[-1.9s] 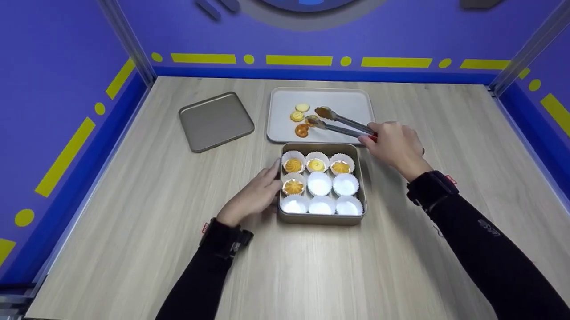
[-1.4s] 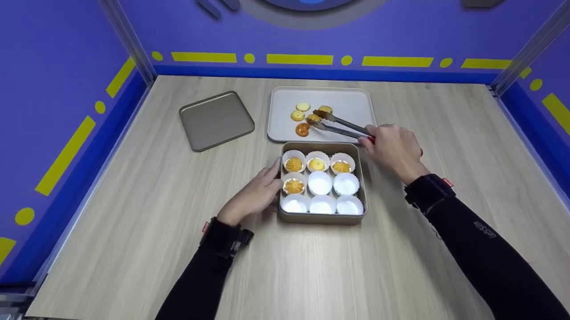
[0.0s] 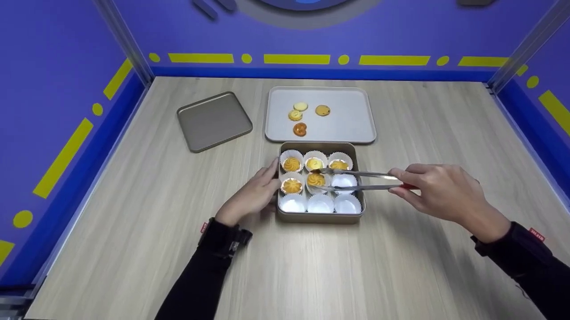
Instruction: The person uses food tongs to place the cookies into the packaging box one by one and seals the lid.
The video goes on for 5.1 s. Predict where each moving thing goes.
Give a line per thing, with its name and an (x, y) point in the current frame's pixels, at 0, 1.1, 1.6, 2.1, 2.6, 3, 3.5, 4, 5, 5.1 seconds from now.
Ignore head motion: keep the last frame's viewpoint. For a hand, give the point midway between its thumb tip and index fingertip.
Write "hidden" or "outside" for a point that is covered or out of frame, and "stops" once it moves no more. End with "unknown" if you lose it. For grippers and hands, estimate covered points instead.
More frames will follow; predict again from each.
metal tongs with red handles: (379, 181) (380, 180) (391, 130) (367, 126) (361, 125) (361, 125) (371, 122) (400, 145) (402, 169) (401, 168)
round golden-brown cookie: (322, 110) (322, 110) (322, 110) (322, 110) (322, 109) (322, 109) (327, 105) (332, 142) (339, 182) (339, 181)
right hand: (392, 186) (395, 186) (402, 145) (380, 141) (372, 139) (372, 138) (382, 137) (412, 154) (418, 174) (418, 173)

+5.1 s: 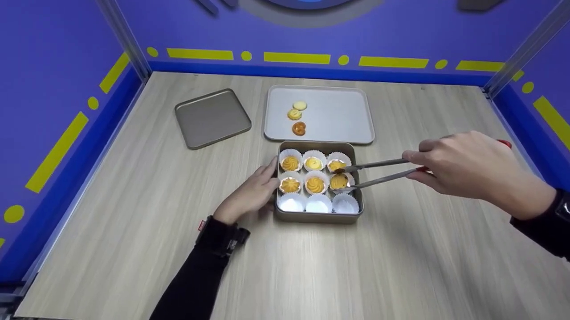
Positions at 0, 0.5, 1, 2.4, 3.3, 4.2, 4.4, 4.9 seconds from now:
metal tongs with red handles: (401, 169) (403, 167) (405, 168) (374, 126) (347, 133) (348, 132) (357, 130) (368, 166)
brown pretzel-shaped cookie: (298, 128) (298, 128) (298, 128) (298, 128) (299, 125) (300, 123) (303, 117) (299, 160)
right hand: (417, 175) (419, 174) (420, 176) (387, 138) (357, 142) (359, 142) (365, 140) (381, 171)

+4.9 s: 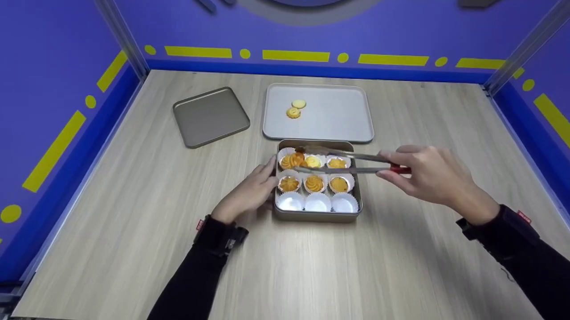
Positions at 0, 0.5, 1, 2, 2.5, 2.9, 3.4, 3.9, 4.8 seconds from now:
metal tongs with red handles: (367, 164) (364, 189) (359, 191) (358, 192) (359, 180) (354, 129) (338, 125) (334, 123) (357, 130)
brown pretzel-shaped cookie: (297, 159) (292, 192) (289, 196) (288, 199) stops
yellow ridged cookie: (293, 112) (293, 112) (293, 112) (293, 112) (293, 112) (293, 112) (293, 112) (293, 111) (305, 111)
right hand: (380, 170) (376, 193) (370, 193) (369, 196) (372, 184) (365, 140) (350, 139) (343, 136) (368, 141)

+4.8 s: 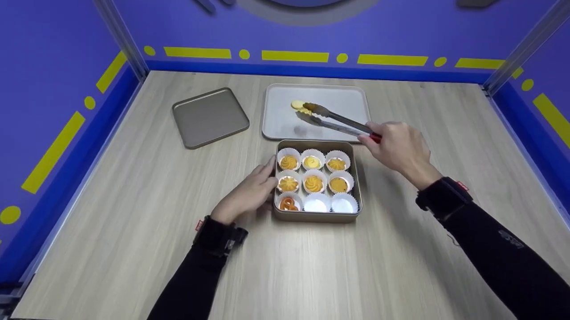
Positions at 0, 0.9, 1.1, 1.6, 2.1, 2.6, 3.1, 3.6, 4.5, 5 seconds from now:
metal tongs with red handles: (356, 130) (386, 193) (383, 195) (383, 196) (382, 177) (359, 119) (340, 118) stops
yellow ridged cookie: (305, 111) (316, 197) (315, 200) (315, 201) stops
right hand: (367, 141) (400, 199) (397, 200) (396, 200) (395, 182) (370, 135) (352, 133) (345, 128) stops

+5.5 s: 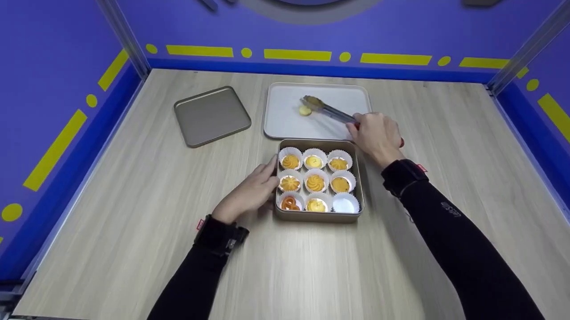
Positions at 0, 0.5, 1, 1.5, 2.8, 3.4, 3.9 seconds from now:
metal tongs with red handles: (346, 118) (347, 125) (347, 127) stops
pale smooth round cookie: (305, 110) (290, 127) (290, 127) (290, 127) (294, 120) stops

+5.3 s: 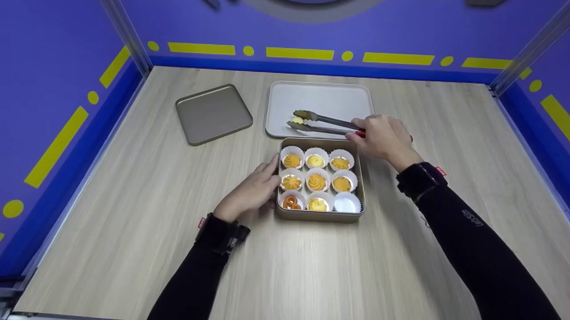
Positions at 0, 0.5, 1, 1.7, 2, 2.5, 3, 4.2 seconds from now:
metal tongs with red handles: (346, 128) (346, 128) (358, 124) (406, 158) (416, 175) (417, 178) (414, 181) (445, 150)
pale smooth round cookie: (297, 120) (297, 119) (308, 114) (333, 158) (341, 186) (346, 199) (344, 202) (344, 206)
right hand: (356, 138) (355, 135) (368, 131) (415, 164) (427, 180) (428, 184) (423, 186) (455, 164)

